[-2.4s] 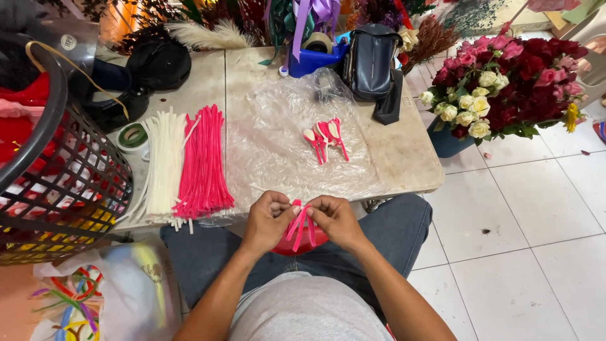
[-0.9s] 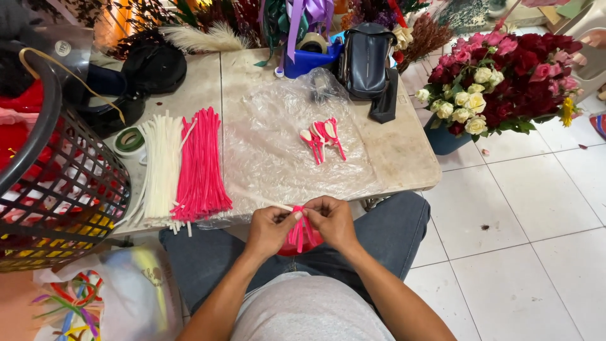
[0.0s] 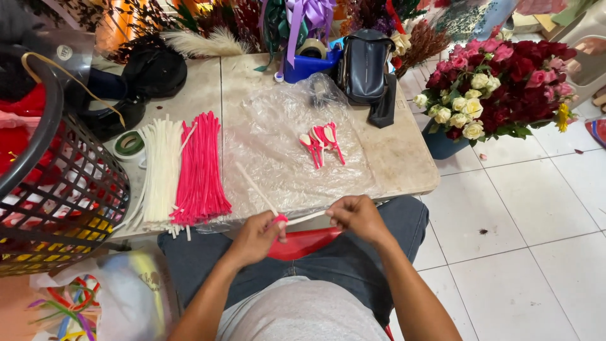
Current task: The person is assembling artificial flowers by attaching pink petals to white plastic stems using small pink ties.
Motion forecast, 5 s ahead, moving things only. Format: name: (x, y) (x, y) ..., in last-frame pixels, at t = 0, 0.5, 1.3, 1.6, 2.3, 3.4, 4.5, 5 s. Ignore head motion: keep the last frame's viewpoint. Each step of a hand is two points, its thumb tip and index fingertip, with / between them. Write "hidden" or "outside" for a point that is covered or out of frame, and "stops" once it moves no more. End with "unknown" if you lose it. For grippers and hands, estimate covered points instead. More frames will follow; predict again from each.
pink and white pipe-cleaner flower piece: (280, 221) (309, 245) (317, 231) (300, 213) (303, 214) (311, 207) (297, 208) (301, 218)
left hand: (284, 223)/(284, 229) (308, 248)/(304, 259) (319, 236)/(318, 251) (300, 217)/(306, 221) (307, 219)/(303, 216) (306, 211)/(311, 225) (296, 210)/(303, 213) (299, 221)/(301, 227)
right hand: (330, 213)/(329, 213) (315, 182)/(310, 190) (355, 163)/(346, 169) (311, 189)/(304, 190) (304, 200)/(301, 199) (313, 195)/(309, 196) (330, 204)/(333, 198) (310, 211)/(303, 204)

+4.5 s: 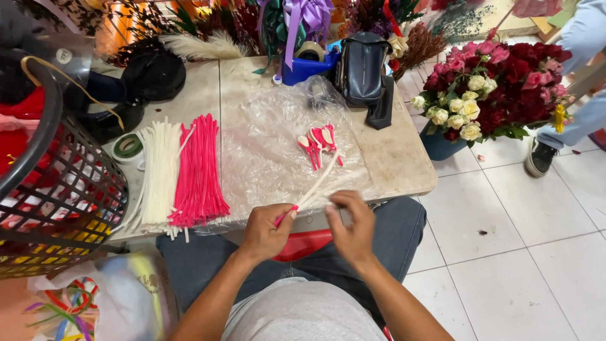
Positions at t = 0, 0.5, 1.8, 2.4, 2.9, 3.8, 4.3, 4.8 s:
pink and white pipe-cleaner flower piece: (294, 209) (298, 219) (300, 213) (304, 199) (295, 210) (298, 210) (290, 202) (304, 220)
left hand: (292, 212)/(299, 214) (295, 223)/(298, 228) (297, 216)/(301, 218) (299, 212)/(296, 221) (292, 213)/(297, 215) (297, 212)/(303, 229) (288, 204)/(298, 207) (303, 225)/(307, 237)
right hand: (326, 205)/(329, 199) (307, 212)/(299, 206) (305, 211)/(312, 217) (307, 195)/(304, 207) (305, 184)/(303, 184) (348, 170)/(337, 169) (342, 199)/(331, 193) (307, 163)/(301, 170)

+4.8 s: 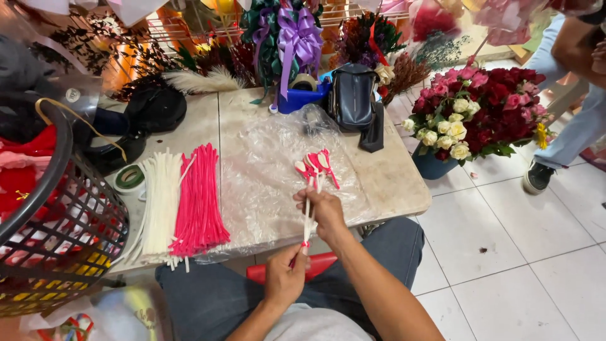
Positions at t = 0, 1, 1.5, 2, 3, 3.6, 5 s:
pink and white pipe-cleaner flower piece: (305, 243) (302, 245) (304, 241) (305, 239) (307, 230) stops
left hand: (304, 249)/(308, 261) (295, 253)/(301, 223) (299, 257)/(299, 247) (294, 249)/(294, 251) (298, 246)/(301, 254) (302, 252)/(304, 244) (294, 249)/(297, 252)
right hand: (306, 187)/(301, 194) (301, 246)/(302, 244) (304, 239)/(303, 240) (304, 238)/(309, 240) (302, 230)/(307, 231) (303, 244)/(302, 238) (302, 231)/(306, 239)

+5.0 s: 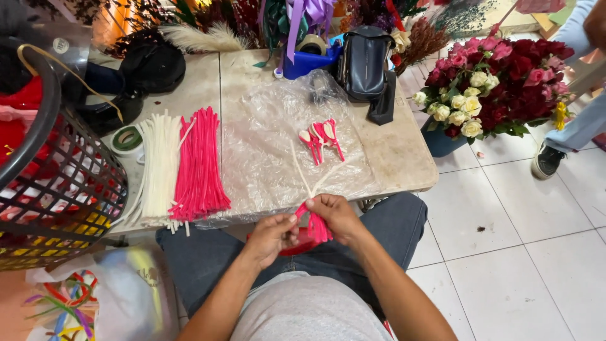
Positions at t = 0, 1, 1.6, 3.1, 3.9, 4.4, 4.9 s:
pink and white pipe-cleaner flower piece: (311, 203) (312, 202) (311, 204) (305, 207) (308, 208) (303, 193) (302, 196)
left hand: (296, 218)/(298, 221) (304, 218)/(306, 219) (302, 224)/(303, 222) (306, 225)/(304, 222) (303, 225)/(303, 223) (293, 208)/(297, 215) (291, 211)/(294, 215)
right hand: (305, 201)/(309, 209) (311, 212)/(313, 209) (312, 215)/(315, 211) (304, 205)/(306, 207) (308, 204)/(311, 213) (310, 212)/(310, 209) (313, 217)/(315, 213)

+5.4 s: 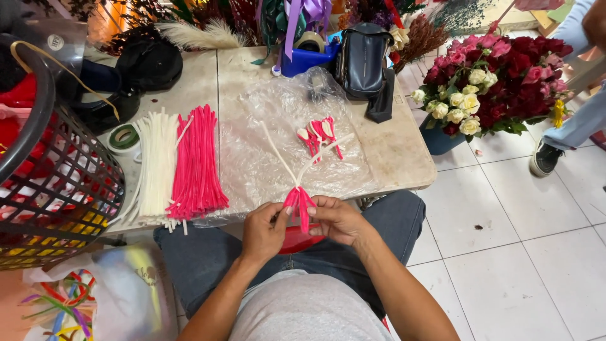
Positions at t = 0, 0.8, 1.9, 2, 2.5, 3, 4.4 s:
pink and white pipe-cleaner flower piece: (298, 191) (303, 199) (298, 209) (300, 212) (302, 208) (305, 202) (318, 205)
left hand: (288, 207)/(292, 210) (294, 216)/(297, 220) (295, 208)/(296, 214) (297, 210)/(298, 215) (300, 213)/(299, 206) (303, 218)/(302, 214) (301, 223)/(303, 222)
right hand: (306, 210)/(305, 209) (302, 219)/(305, 211) (307, 215)/(308, 221) stops

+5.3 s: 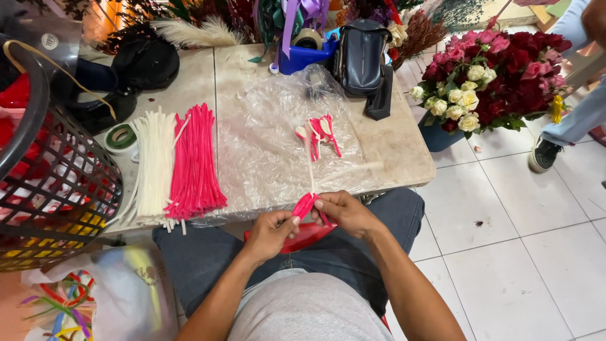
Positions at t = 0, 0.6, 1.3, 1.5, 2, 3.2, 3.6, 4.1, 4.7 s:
pink and white pipe-cleaner flower piece: (310, 199) (308, 195) (301, 193) (301, 193) (296, 189) (290, 183) (286, 187) (284, 198) (282, 197)
left hand: (297, 218)/(300, 223) (307, 218)/(309, 222) (300, 217)/(301, 221) (301, 216)/(304, 221) (298, 213)/(301, 217) (299, 204)/(299, 211) (297, 207)/(300, 210) (280, 191)/(287, 204) (277, 190)/(283, 205)
right hand: (309, 201)/(311, 214) (303, 209)/(306, 214) (311, 195)/(304, 193) (307, 198)/(304, 196) (309, 201)/(307, 195) (299, 205)/(290, 214) (298, 211)/(297, 220) (296, 219)/(298, 228) (295, 217)/(296, 229)

